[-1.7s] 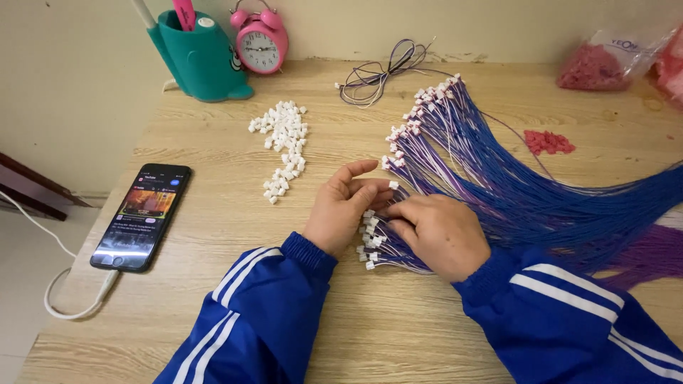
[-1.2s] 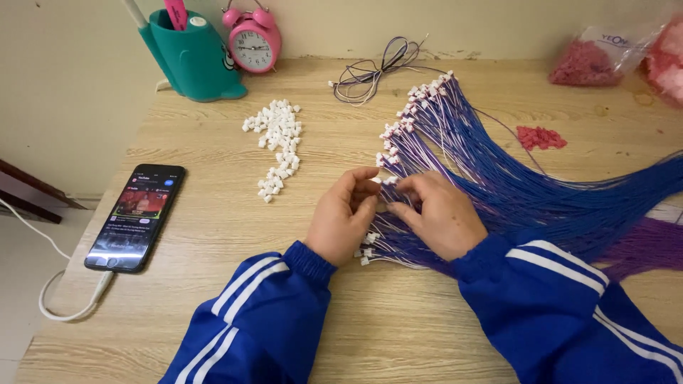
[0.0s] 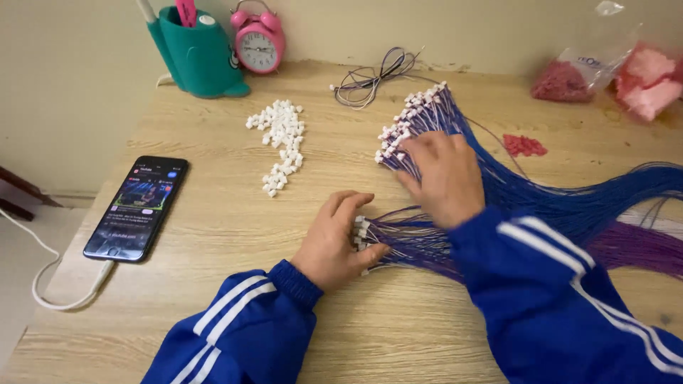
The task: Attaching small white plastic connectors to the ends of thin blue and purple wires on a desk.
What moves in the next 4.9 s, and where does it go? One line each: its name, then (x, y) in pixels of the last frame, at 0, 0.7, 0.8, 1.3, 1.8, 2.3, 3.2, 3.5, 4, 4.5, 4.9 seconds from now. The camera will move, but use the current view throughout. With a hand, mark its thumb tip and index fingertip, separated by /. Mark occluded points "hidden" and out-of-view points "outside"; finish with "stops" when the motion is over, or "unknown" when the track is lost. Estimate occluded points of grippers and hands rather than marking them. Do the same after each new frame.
blue and purple wire with white connector: hidden (374, 217) (362, 215) (370, 220) (370, 195) (382, 185) (379, 189) (379, 188) (387, 190) stops
left hand: (380, 248)/(371, 194) (378, 236)/(370, 224) (365, 224)/(368, 209) (363, 216)/(362, 215) (361, 194)/(355, 179) (372, 189)/(380, 182) (372, 192)/(379, 184) (372, 190)/(378, 185) (379, 192)/(382, 182) (383, 192)/(384, 187) (383, 189)/(383, 190)
right hand: (398, 174)/(403, 145) (390, 215)/(399, 207) (390, 214)/(400, 209) (387, 216)/(399, 212) (396, 197)/(407, 199) (514, 138)/(514, 133) (534, 146)/(531, 148) (551, 139)/(545, 143) (402, 179)/(388, 179) (394, 185)/(392, 170) (390, 195)/(387, 181)

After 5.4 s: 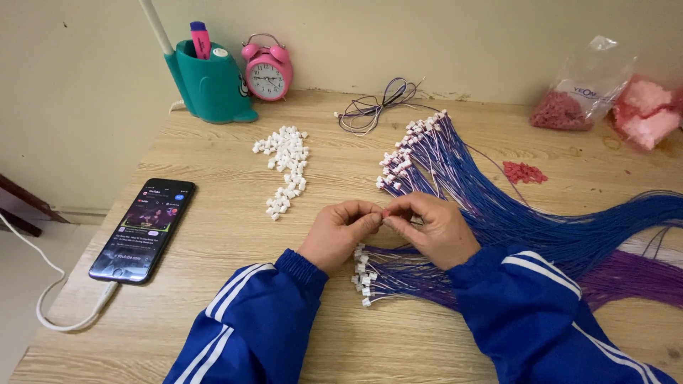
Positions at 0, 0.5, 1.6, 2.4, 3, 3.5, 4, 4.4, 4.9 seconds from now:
left hand: (380, 217)/(383, 212) (376, 214)/(374, 197) (375, 215)/(368, 196) stops

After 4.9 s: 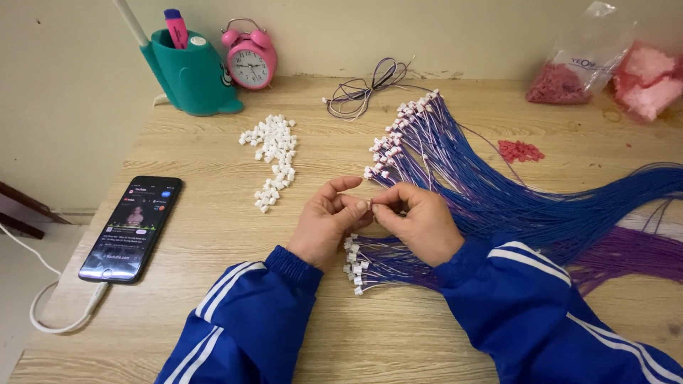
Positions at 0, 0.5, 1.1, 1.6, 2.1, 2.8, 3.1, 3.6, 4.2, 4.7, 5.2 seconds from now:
blue and purple wire with white connector: hidden hidden (354, 222) (362, 202) stops
left hand: (366, 203)/(358, 182) (361, 197)/(354, 180) (357, 193)/(363, 186) (356, 188)/(369, 191) (359, 204)/(368, 193) (360, 208)/(368, 197) stops
right hand: (376, 209)/(374, 200) (380, 204)/(373, 199) (379, 225)/(382, 222) (389, 209)/(389, 210) (385, 217)/(383, 214) (531, 144)/(531, 141) (542, 153)/(543, 148) (543, 146)/(544, 155) (540, 144)/(537, 145) (547, 151)/(542, 147) (563, 150)/(554, 146)

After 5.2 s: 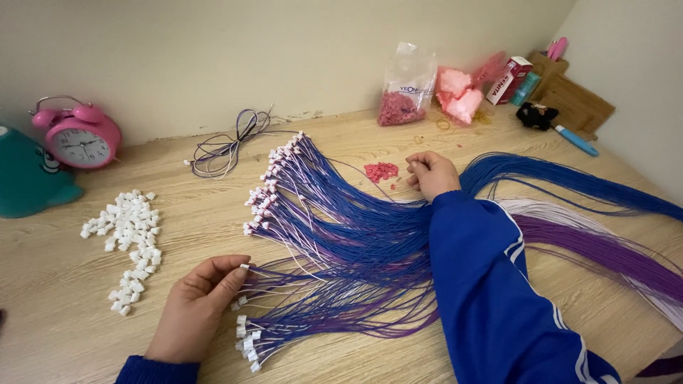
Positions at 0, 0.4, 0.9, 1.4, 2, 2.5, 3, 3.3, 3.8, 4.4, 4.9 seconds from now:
tiny red plastic clip: hidden hidden hidden hidden hidden (273, 246) (260, 264) (255, 266) (246, 269) (247, 267) hidden
left hand: (243, 273)/(250, 261) (243, 274)/(250, 262) (245, 273)/(251, 262) (245, 274)/(252, 263) (244, 274)/(251, 263) (251, 270)/(253, 254) (253, 261)/(254, 253) stops
right hand: (415, 164)/(408, 162) (402, 181)/(400, 178) (392, 189)/(395, 187) (393, 187)/(393, 186) (396, 173)/(396, 179) (282, 254)/(273, 245) (266, 273)/(257, 263) (253, 274)/(246, 266) (255, 271)/(243, 266) (248, 274)/(247, 265) (247, 274)/(244, 267)

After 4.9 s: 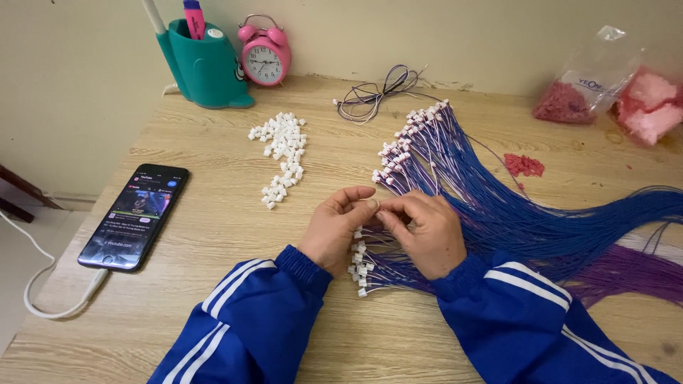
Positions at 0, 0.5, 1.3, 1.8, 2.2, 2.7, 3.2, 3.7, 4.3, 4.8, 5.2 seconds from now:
blue and purple wire with white connector: (378, 205) (379, 204) (379, 205) (378, 205) (379, 208) (379, 208) (381, 202) (380, 190) hidden hidden hidden
blue and purple wire with white connector: hidden hidden hidden hidden hidden hidden hidden hidden (361, 225) (378, 203) (377, 201)
left hand: (377, 203)/(373, 191) (376, 202)/(376, 197) (377, 206)/(376, 200) (378, 205)/(376, 199) (378, 208)/(372, 193) (375, 206)/(367, 185) (377, 201)/(373, 186) (368, 222)/(374, 189) (364, 215)/(373, 181) (374, 200)/(375, 197) (372, 208)/(379, 195)
right hand: (379, 211)/(379, 204) (378, 212)/(380, 207) (383, 210)/(380, 203) (383, 210)/(380, 204) (381, 211)/(379, 207) (387, 210)/(381, 202) (389, 204)/(384, 200) (399, 198)/(394, 194) (378, 226)/(376, 225) (391, 208)/(388, 209) (395, 211)/(394, 212)

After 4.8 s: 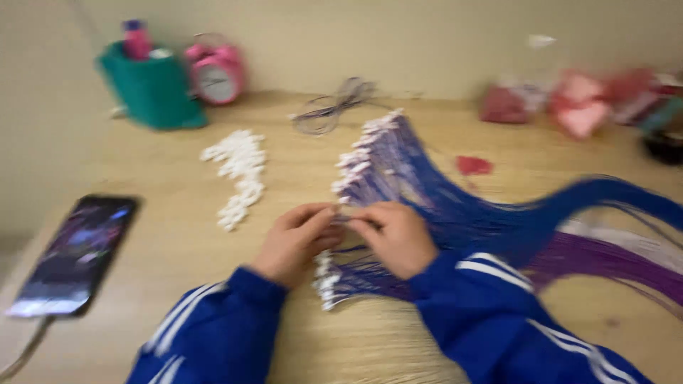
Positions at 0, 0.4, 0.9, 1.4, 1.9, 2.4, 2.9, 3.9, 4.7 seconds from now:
tiny red plastic clip: hidden hidden hidden hidden (384, 188) (363, 202) (340, 217) stops
right hand: (351, 218)/(348, 220) (354, 221)/(354, 222) (476, 170)/(481, 169) (469, 179)/(474, 181) (381, 192)/(385, 184) (335, 221)/(334, 213) (340, 225)/(333, 207) (337, 227)/(337, 218) (337, 224)/(332, 217)

